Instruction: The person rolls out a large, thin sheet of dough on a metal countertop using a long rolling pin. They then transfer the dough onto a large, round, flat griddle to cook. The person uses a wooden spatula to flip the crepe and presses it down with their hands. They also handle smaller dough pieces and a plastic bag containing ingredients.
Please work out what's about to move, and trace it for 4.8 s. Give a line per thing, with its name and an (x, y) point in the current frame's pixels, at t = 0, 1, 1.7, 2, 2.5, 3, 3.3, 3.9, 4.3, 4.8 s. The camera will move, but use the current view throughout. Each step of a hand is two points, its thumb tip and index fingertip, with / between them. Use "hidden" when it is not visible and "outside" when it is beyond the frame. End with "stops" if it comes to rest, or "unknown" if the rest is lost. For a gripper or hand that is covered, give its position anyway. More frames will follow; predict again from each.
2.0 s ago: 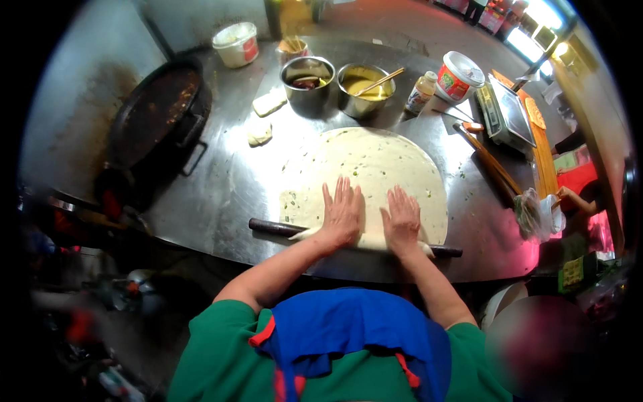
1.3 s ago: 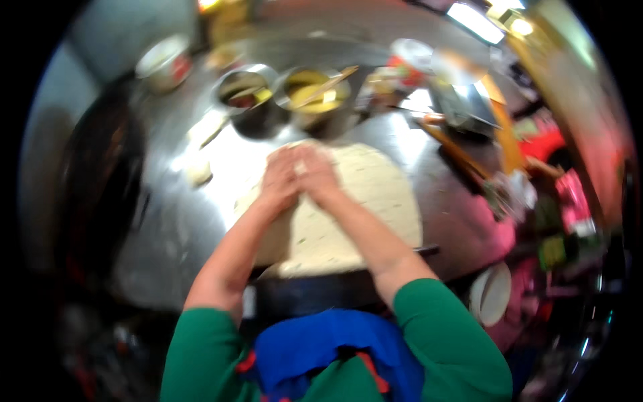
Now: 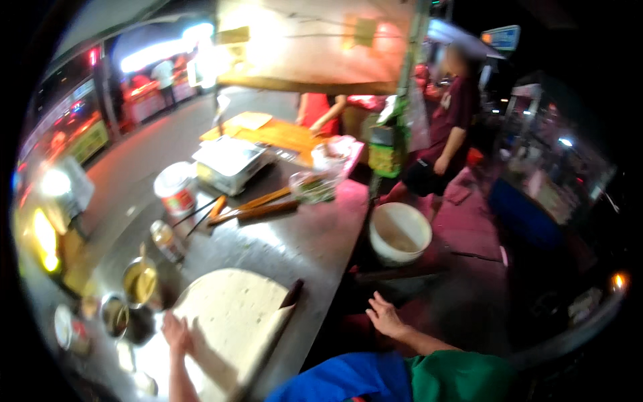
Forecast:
large thin scallion dough sheet: (221, 327) (214, 325) (240, 290) (213, 328) (219, 338) (215, 338) (215, 339) (219, 332) (221, 327) (217, 330)
long dark wooden rolling pin: (271, 342) (251, 335) (263, 307) (247, 349) stops
left hand: (185, 320)/(171, 312) (210, 367)/(189, 362) (264, 341)/(247, 334) (250, 364)/(228, 356) (264, 359)/(246, 346) (261, 355)/(239, 345) (260, 360)/(235, 352) outside outside outside
right hand: (368, 311)/(370, 300) (252, 321)/(238, 300) (434, 398)/(434, 400) (391, 318)/(390, 318) (288, 328)/(272, 314) (284, 327)/(268, 312) (286, 325)/(272, 307) (299, 308)/(293, 286) (301, 304)/(300, 283) (305, 292)/(294, 276)

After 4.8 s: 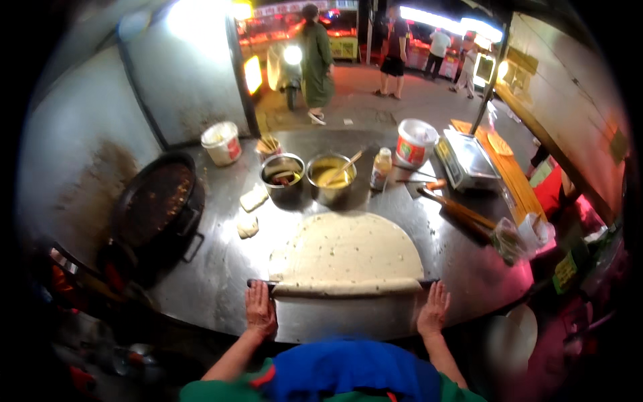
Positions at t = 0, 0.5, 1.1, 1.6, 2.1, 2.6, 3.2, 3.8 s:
large thin scallion dough sheet: (348, 256) (351, 250) (350, 243) (342, 240) (330, 197) (229, 290) (137, 291) (114, 218)
long dark wooden rolling pin: (346, 287) (349, 269) (350, 253) (348, 250) (334, 190) (229, 259) (139, 264) (114, 204)
left hand: (270, 304)/(263, 284) (269, 269)/(274, 253) (267, 252)/(271, 248) (269, 249)/(270, 244) (236, 196)/(239, 194) (138, 279)/(129, 276) (89, 283)/(83, 279) (74, 230)/(71, 225)
right hand: (427, 302)/(436, 283) (429, 273)/(425, 253) (426, 248)/(426, 246) (433, 247)/(428, 245) (436, 188)/(441, 184) (386, 222)/(385, 224) (237, 242)/(249, 240) (191, 170)/(188, 167)

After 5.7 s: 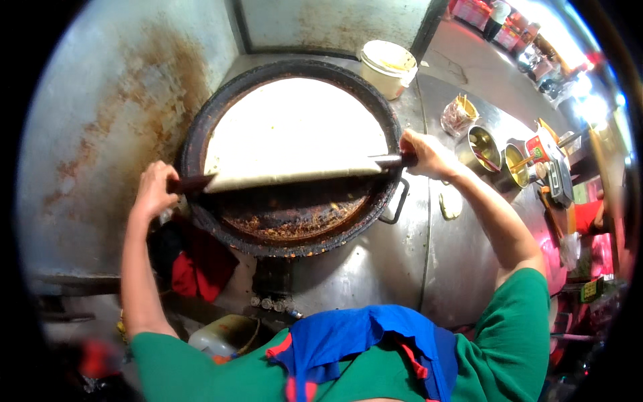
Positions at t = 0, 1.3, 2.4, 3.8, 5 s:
large thin scallion dough sheet: (296, 136) (301, 169) (303, 157) (290, 163) (293, 146)
long dark wooden rolling pin: (296, 173) (432, 274) (503, 232) stops
left hand: (171, 195)/(170, 181) (370, 302)/(374, 288) (256, 157)/(252, 140) (260, 115)/(251, 95) (423, 328)/(423, 316)
right hand: (408, 166)/(407, 149) (460, 257)/(457, 252) (493, 233)/(507, 228) (296, 103)/(305, 87) (431, 352)/(432, 350)

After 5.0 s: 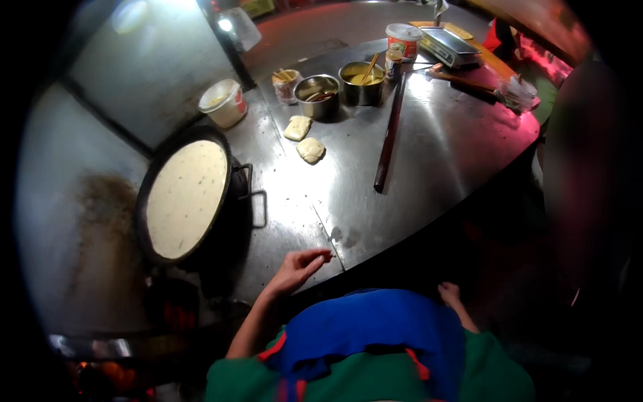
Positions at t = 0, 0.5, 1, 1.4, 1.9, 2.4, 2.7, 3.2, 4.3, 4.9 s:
small rounded dough piece: (310, 151) (310, 151) (323, 149) (328, 146) (409, 168) (470, 208) (491, 233) (520, 235) (494, 148) (487, 149)
small rectangular dough piece: (297, 128) (297, 128) (297, 128) (297, 128) (297, 128) (302, 127) (282, 133) (355, 145) (459, 137) (459, 137)
left hand: (325, 260)/(330, 251) (309, 167)/(308, 172) (318, 144)/(316, 150) (324, 142)/(322, 147) (399, 152)/(392, 139) (303, 133)/(294, 132) (285, 135)/(277, 134) (350, 135)/(353, 136) (491, 158)/(490, 140) (495, 159)/(488, 139)
right hand: (437, 287)/(440, 285) (444, 292)/(444, 292) (485, 288)/(485, 288) (466, 202)/(462, 198) (416, 157)/(404, 161) (481, 201)/(473, 200) (499, 229)/(493, 225) (525, 230)/(519, 225) (530, 161)/(531, 155) (526, 198)/(528, 198)

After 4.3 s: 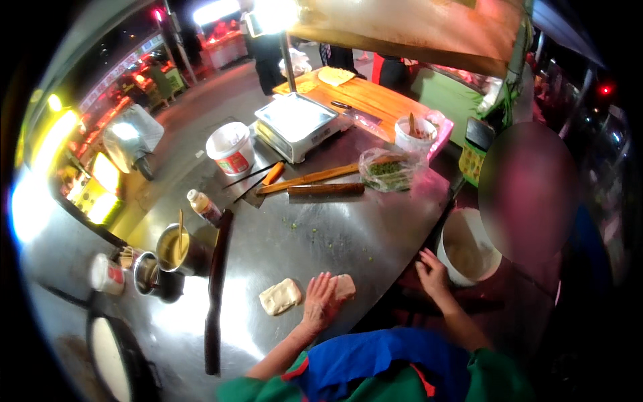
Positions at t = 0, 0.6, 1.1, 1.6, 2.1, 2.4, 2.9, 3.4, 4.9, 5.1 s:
clear empty plastic bag: hidden hidden hidden (472, 253) (473, 245) (473, 239) (474, 231) (410, 259) (308, 271) (320, 265)
left hand: (343, 298)/(335, 277) (351, 295)/(336, 271) (349, 290)/(332, 267) (352, 293)/(333, 270) (350, 292)/(333, 271) (349, 290)/(331, 271) (343, 292)/(329, 271) (388, 268)/(397, 251) (286, 310)/(243, 296) (295, 294)/(279, 285)
right hand: (419, 264)/(422, 253) (449, 260)/(452, 258) (463, 263)/(461, 263) (488, 245)/(487, 250) (441, 249)/(442, 249) (430, 249)/(431, 246) (492, 233)/(486, 227) (426, 218)/(405, 220) (344, 217)/(335, 225) (348, 212)/(340, 214)

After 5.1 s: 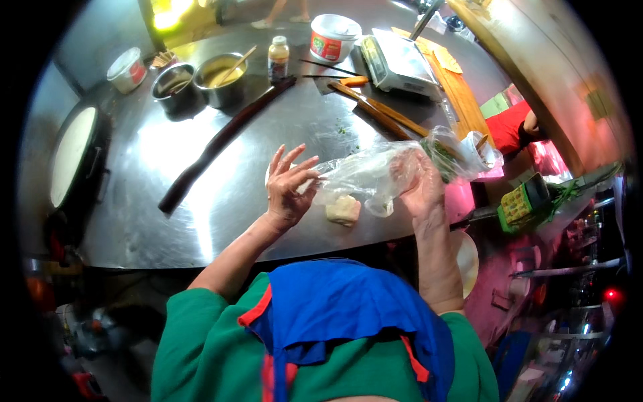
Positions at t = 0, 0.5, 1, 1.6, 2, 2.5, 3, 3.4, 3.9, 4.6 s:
clear empty plastic bag: (364, 173) (345, 193) (365, 194) (364, 189) (356, 193) (326, 193) (276, 197) (257, 203) (264, 207) (244, 214)
left hand: (321, 181)/(316, 161) (356, 151)/(374, 155) (306, 169)/(305, 163) (294, 156)/(326, 148) (278, 161)/(310, 163) (254, 181)/(262, 188) (208, 193)/(210, 197) (199, 209)/(209, 206) (214, 211)/(217, 206) (201, 221)/(204, 219)
right hand: (418, 152)/(410, 148) (354, 191)/(360, 162) (438, 185)/(426, 181) (444, 187)/(428, 169) (437, 188)/(419, 174) (410, 174)/(381, 165) (363, 167)/(333, 163) (338, 162)/(305, 158) (324, 175)/(315, 169) (339, 215)/(344, 202)

